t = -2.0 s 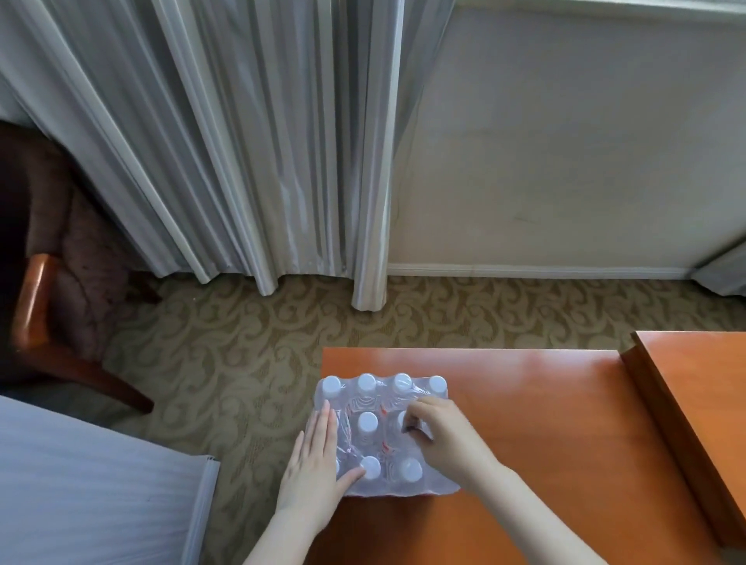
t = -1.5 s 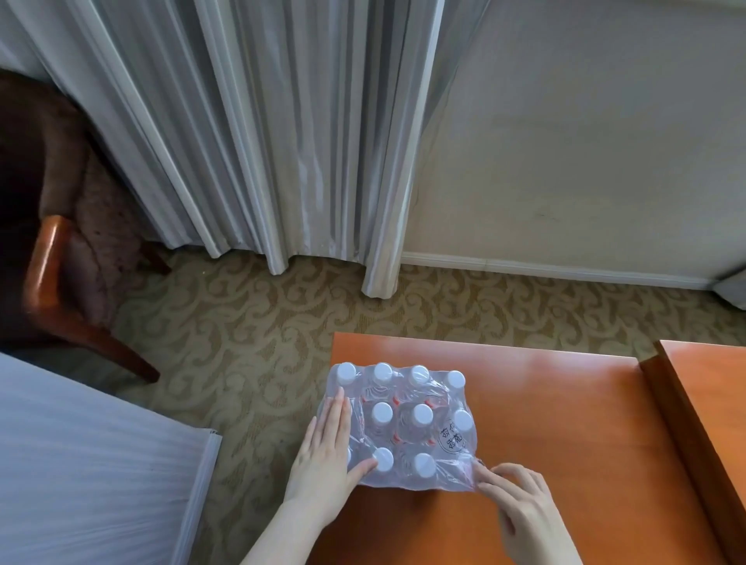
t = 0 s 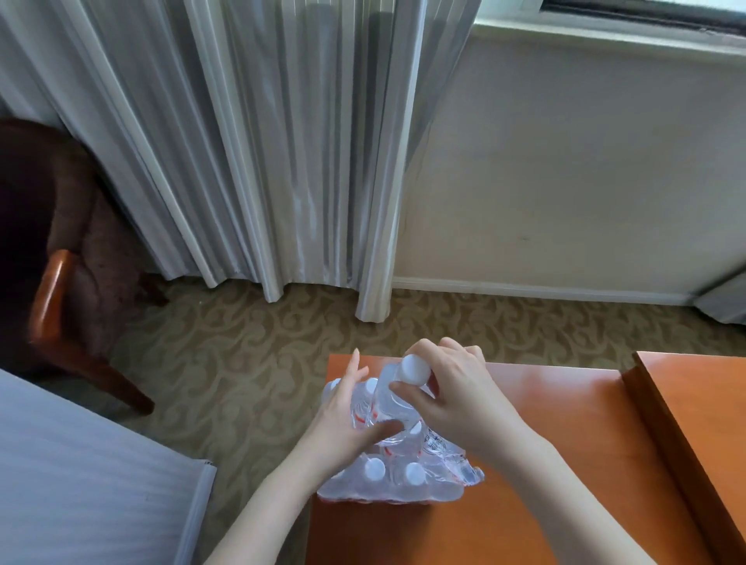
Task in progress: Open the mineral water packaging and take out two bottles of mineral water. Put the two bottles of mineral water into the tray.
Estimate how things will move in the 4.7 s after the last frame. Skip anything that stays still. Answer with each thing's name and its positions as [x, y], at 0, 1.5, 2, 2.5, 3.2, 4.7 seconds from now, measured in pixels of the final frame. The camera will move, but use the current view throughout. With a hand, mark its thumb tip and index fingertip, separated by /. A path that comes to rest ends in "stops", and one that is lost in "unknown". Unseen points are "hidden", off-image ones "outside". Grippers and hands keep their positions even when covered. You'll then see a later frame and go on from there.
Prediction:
clear water bottle with white cap: [396, 402] [325, 390] [341, 385] [413, 372] outside hidden
clear water bottle with white cap: [411, 437] [395, 432] [407, 406] [532, 391] hidden hidden
left hand: [408, 424]/[361, 344] [336, 357]/[337, 355] [357, 346]/[357, 344] [460, 321]/[443, 324] outside unknown
right hand: [389, 379]/[415, 378] [396, 438]/[411, 426] [409, 382]/[429, 381] [542, 329]/[536, 324] unknown

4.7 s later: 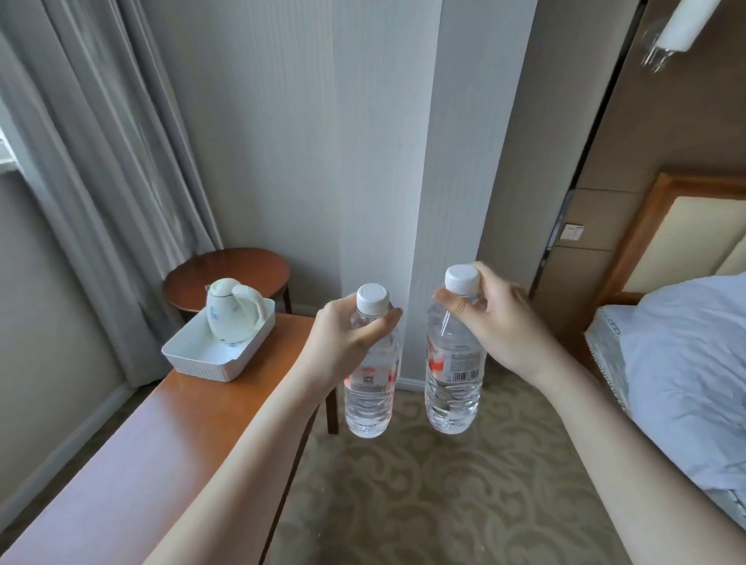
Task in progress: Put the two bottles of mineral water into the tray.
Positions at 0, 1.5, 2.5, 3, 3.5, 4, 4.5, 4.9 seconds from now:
clear water bottle with white cap: [371, 366] [276, 308] [272, 325] [266, 320] [260, 314] [196, 292] [178, 317] [179, 320]
clear water bottle with white cap: [456, 354] [288, 295] [280, 310] [279, 315] [266, 289] [206, 277] [188, 302] [189, 307]
left hand: [396, 308]/[387, 323] [281, 300]/[269, 298] [279, 316]/[262, 319] unknown
right hand: [438, 289]/[450, 293] [285, 299]/[276, 294] [284, 316]/[274, 311] [287, 318]/[276, 312] [262, 290]/[256, 289] [198, 275]/[193, 270] [177, 300]/[175, 295] [181, 307]/[173, 299]

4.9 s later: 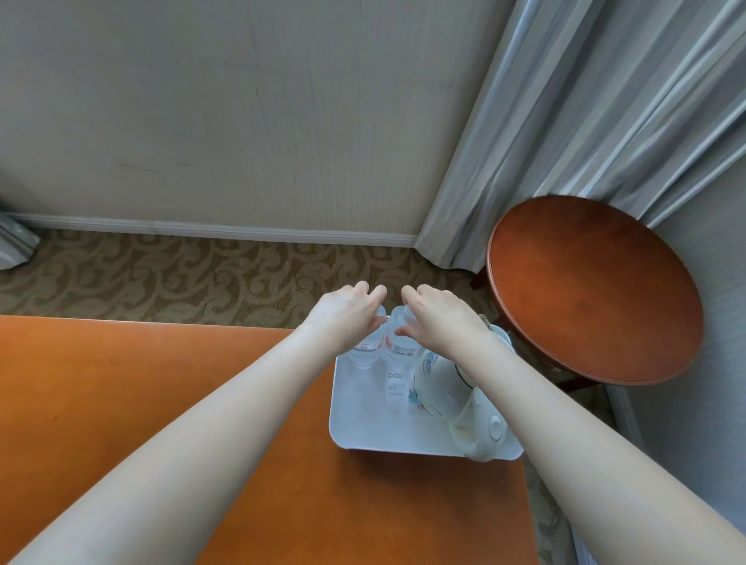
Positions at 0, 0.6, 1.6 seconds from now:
left hand: [385, 312]/[371, 297] [365, 317]/[364, 301] [382, 310]/[360, 302]
right hand: [395, 327]/[409, 303] [400, 323]/[408, 307] [393, 309]/[413, 302]

